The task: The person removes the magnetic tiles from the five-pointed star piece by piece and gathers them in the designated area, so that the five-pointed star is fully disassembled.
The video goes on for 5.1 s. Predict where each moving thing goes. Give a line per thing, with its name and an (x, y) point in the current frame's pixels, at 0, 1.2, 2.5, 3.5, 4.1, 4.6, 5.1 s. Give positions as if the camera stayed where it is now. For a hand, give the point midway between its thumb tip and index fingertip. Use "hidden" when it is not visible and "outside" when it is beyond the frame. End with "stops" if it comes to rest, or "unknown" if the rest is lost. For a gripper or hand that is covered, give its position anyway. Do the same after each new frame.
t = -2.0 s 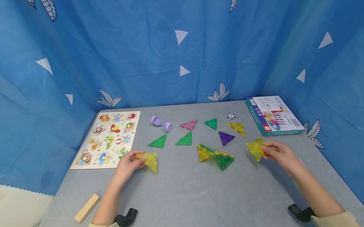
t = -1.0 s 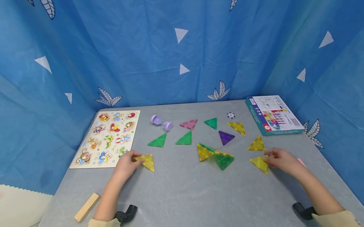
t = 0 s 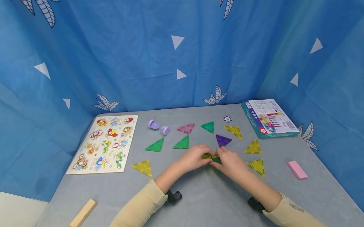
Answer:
green triangular magnetic tile: (217, 160) (227, 143) (202, 147) stops
yellow triangular magnetic tile: hidden (220, 163) (218, 169) (215, 168) (216, 169) (222, 162) (228, 155)
purple triangular magnetic tile: hidden (220, 170) (217, 177) (216, 176) stops
green triangular magnetic tile: hidden (206, 160) (204, 166) (205, 166) (204, 167) stops
yellow triangular magnetic tile: (207, 156) (205, 162) (202, 167) (198, 167) (199, 169) stops
left hand: (214, 160) (213, 164) (210, 170) (207, 169) (207, 172) stops
right hand: (214, 164) (230, 138) (219, 165) (220, 171) (218, 174) (226, 167) (233, 157)

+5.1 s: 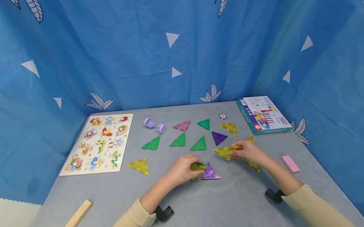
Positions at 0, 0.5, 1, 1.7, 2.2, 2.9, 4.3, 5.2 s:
purple triangular magnetic tile: (210, 173) (210, 173) (210, 173) (209, 173) (194, 141) (164, 163) (164, 160) (164, 160)
green triangular magnetic tile: (202, 166) (201, 166) (202, 166) (201, 167) (203, 168) (203, 170) (198, 163) (231, 174)
left hand: (205, 171) (203, 170) (203, 170) (203, 171) (204, 173) (203, 174) (194, 166) (192, 167)
right hand: (229, 153) (227, 154) (222, 159) (209, 175) (193, 143) (162, 164) (198, 166) (236, 168)

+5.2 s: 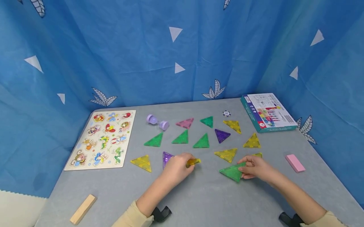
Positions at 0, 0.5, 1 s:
left hand: (195, 165) (195, 164) (193, 157)
right hand: (238, 167) (239, 165) (199, 158)

